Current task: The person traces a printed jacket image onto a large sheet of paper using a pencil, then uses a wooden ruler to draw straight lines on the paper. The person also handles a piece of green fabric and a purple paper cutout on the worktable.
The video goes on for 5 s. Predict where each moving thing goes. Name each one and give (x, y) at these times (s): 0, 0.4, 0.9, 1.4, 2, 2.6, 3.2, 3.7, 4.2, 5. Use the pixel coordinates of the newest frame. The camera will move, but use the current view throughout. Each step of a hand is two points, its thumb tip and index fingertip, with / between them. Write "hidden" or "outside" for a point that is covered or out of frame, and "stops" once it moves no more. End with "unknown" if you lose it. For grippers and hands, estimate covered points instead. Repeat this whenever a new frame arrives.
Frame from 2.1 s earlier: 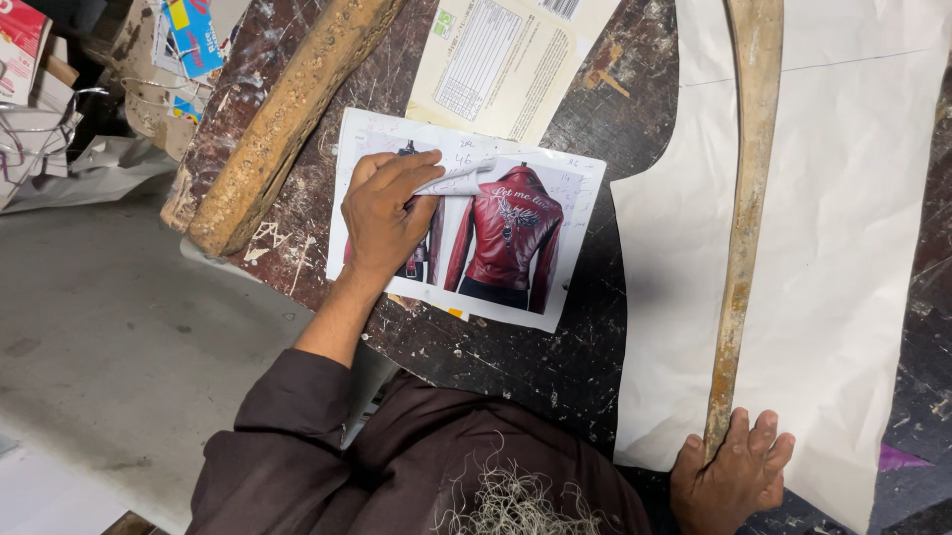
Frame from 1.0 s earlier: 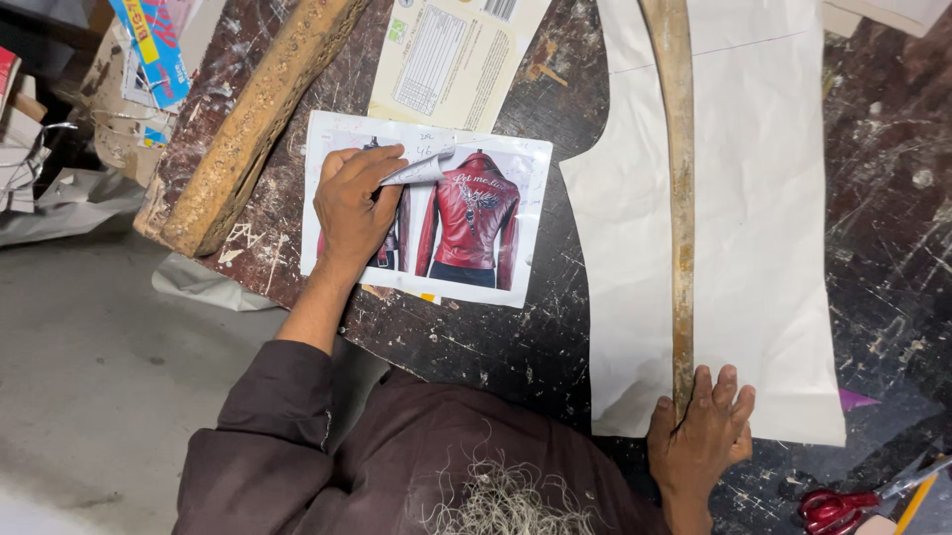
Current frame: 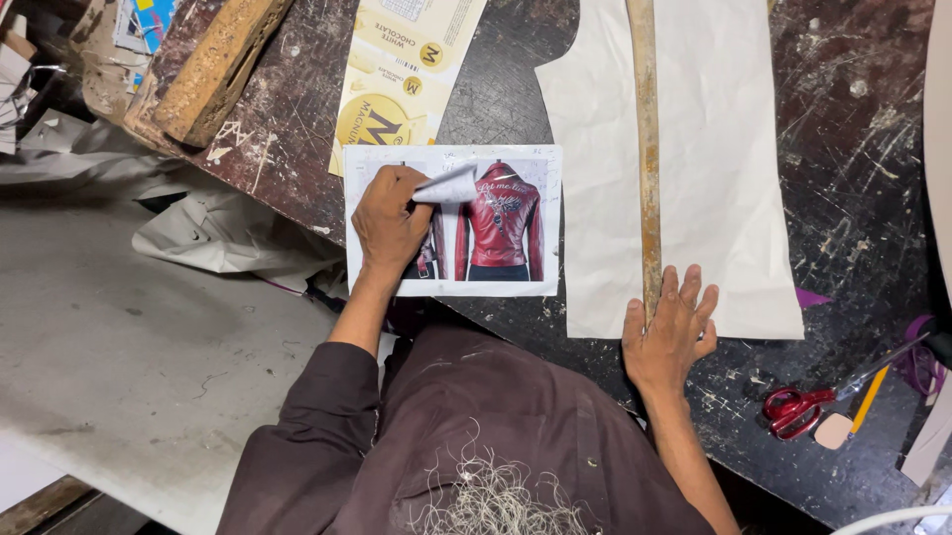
printed red jacket picture: (454, 221) (471, 234) (497, 245) (496, 243) (498, 241) stops
left hand: (431, 190)/(425, 182) (445, 188)/(434, 189) (472, 185)/(455, 203) (468, 189)/(454, 205) (464, 182)/(464, 197) (465, 183)/(466, 192) (460, 185)/(463, 195) (461, 185)/(464, 195) (464, 183)/(466, 195) (467, 179)/(467, 190)
right hand: (633, 304)/(673, 272) (555, 282)/(602, 228) (574, 266)/(576, 253) (577, 270)/(579, 259) (583, 267)/(584, 256) (585, 267)/(590, 252) (599, 263)/(593, 261) (604, 262)/(594, 261) stops

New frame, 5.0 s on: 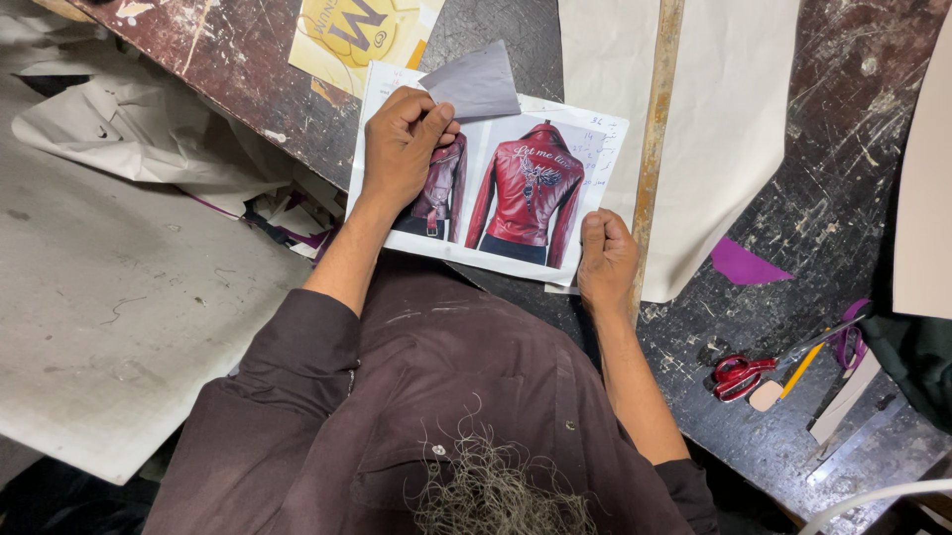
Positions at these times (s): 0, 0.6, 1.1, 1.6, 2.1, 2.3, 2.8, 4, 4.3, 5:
printed red jacket picture: (486, 174) (486, 172) (488, 172) (488, 171) (486, 171) (486, 171) (467, 178) (444, 130) (439, 129) (432, 134)
long curved wooden ruler: (660, 94) (660, 94) (660, 94) (660, 94) (660, 94) (660, 94) (660, 94) (683, 125) (676, 113) (673, 95)
right hand: (589, 205)/(575, 204) (590, 207)/(576, 208) (592, 209)/(578, 210) (591, 208)/(577, 209) (604, 210)/(576, 212) (607, 206)/(573, 212) (608, 218)/(590, 210) (606, 325)/(639, 303) (610, 317)/(639, 292) (615, 316)/(643, 293)

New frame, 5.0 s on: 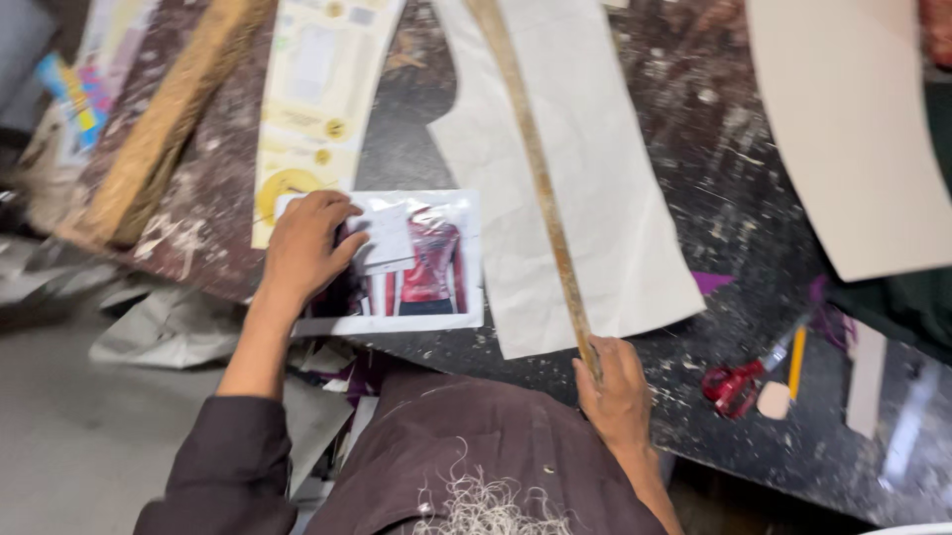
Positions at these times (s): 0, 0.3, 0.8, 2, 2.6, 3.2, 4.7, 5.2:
long curved wooden ruler: (541, 178) (548, 164) (547, 207) stops
thin steel ruler: (910, 424) (910, 424) (910, 424) (890, 414) (882, 417) hidden (760, 167) (755, 201)
left hand: (363, 238)/(357, 213) (445, 279)/(446, 262) (522, 341)/(533, 330) (567, 289)/(585, 249) (626, 358)/(643, 301) (625, 354)/(641, 300) (620, 363)/(660, 322) (601, 369)/(655, 326)
right hand: (578, 364)/(593, 336) (581, 364)/(597, 341) (828, 394)/(844, 383) (827, 445)/(847, 461) (813, 445)/(832, 463) (787, 416)/(798, 425) (763, 305)/(778, 289) (654, 235)/(690, 202)

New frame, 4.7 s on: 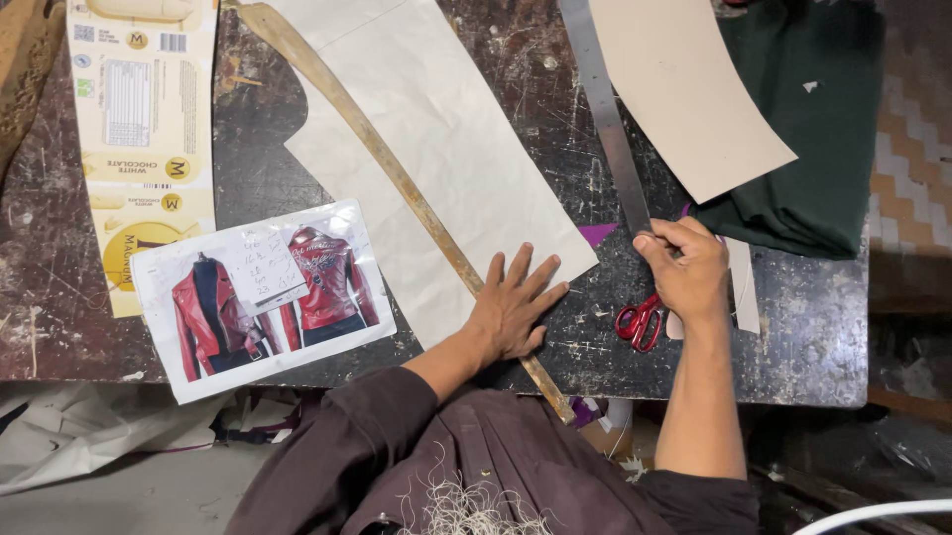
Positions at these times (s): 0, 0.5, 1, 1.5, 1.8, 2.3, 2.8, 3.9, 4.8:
long curved wooden ruler: (422, 211) (422, 211) (373, 238) (358, 202) stops
large white paper pattern: (416, 149) (416, 149) (523, 166) (468, 148) (482, 133) (456, 156) (439, 165) (441, 189) (441, 189)
thin steel ruler: (607, 119) (612, 150) (612, 150) (612, 150) (612, 150) (612, 150) (616, 162) (474, 237) (464, 237)
left hand: (536, 330)/(561, 282) (520, 342)/(556, 287) (466, 289)/(454, 223) (478, 165)/(473, 105) (493, 161)/(493, 108) (518, 181)/(519, 128) (530, 243)/(535, 187) (490, 197)/(498, 180) (379, 248)/(369, 218)
right hand: (638, 242)/(647, 225) (530, 202)/(555, 164) (610, 248)/(611, 247) (582, 198)/(591, 205) (597, 179)/(607, 184) (534, 271)/(564, 254) (609, 221)/(629, 209) (553, 248)/(549, 245) (552, 250)/(550, 239)

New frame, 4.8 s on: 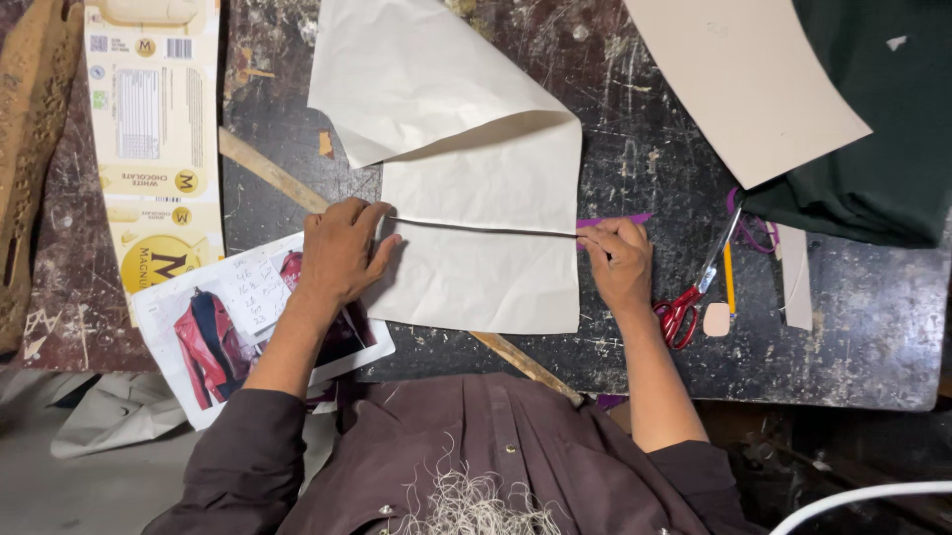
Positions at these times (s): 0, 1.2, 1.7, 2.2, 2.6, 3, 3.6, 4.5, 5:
thin steel ruler: (483, 229) (500, 199) (528, 199) (538, 212) (530, 222) (544, 218) (566, 235) stops
left hand: (397, 242)/(385, 211) (402, 228)/(403, 213) (426, 225)/(433, 207) (424, 230)/(438, 210) (421, 218)/(421, 211) (432, 190)/(440, 162) (543, 330)/(558, 318) outside outside
right hand: (579, 239)/(577, 228) (590, 215)/(596, 208) (621, 212)/(623, 203) (629, 224)/(631, 215) (639, 233)/(647, 220) (633, 240)/(661, 209) (702, 437)/(716, 427) outside outside

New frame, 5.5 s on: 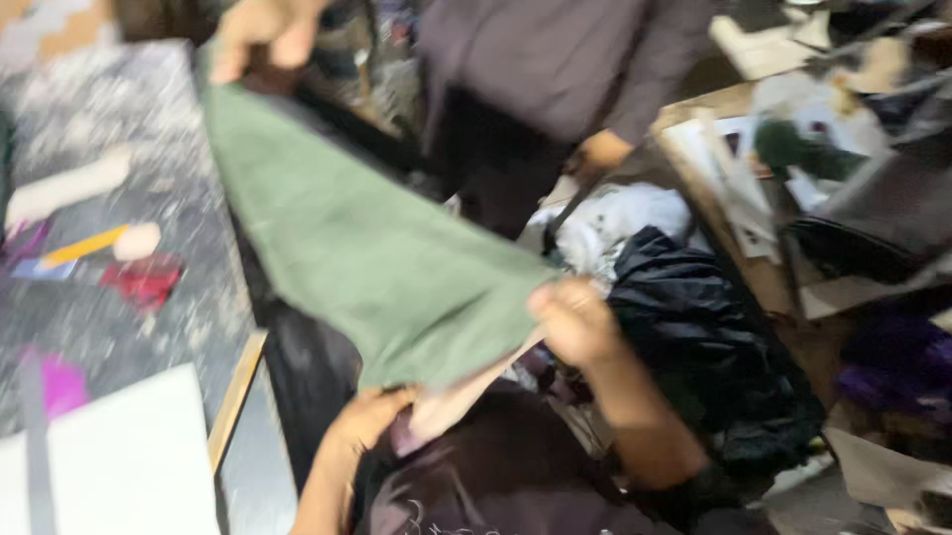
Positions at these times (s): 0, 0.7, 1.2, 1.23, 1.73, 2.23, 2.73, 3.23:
green fabric piece with beige underside: (387, 267) (373, 299) (441, 385) (446, 390) (470, 429) (433, 370) (470, 293) (443, 403)
left hand: (421, 394)/(416, 379) (215, 402)/(226, 384) (390, 420)/(401, 430) (392, 420)/(405, 426) (440, 421)/(447, 420) (290, 385)/(293, 374) (344, 336)/(362, 329) unknown
right hand: (530, 301)/(523, 312) (532, 267)/(525, 237) (889, 240)/(888, 233) (893, 243)/(891, 236) (485, 415)/(478, 390) (495, 338)/(511, 335) (523, 319)/(526, 309) (533, 460)/(519, 389)

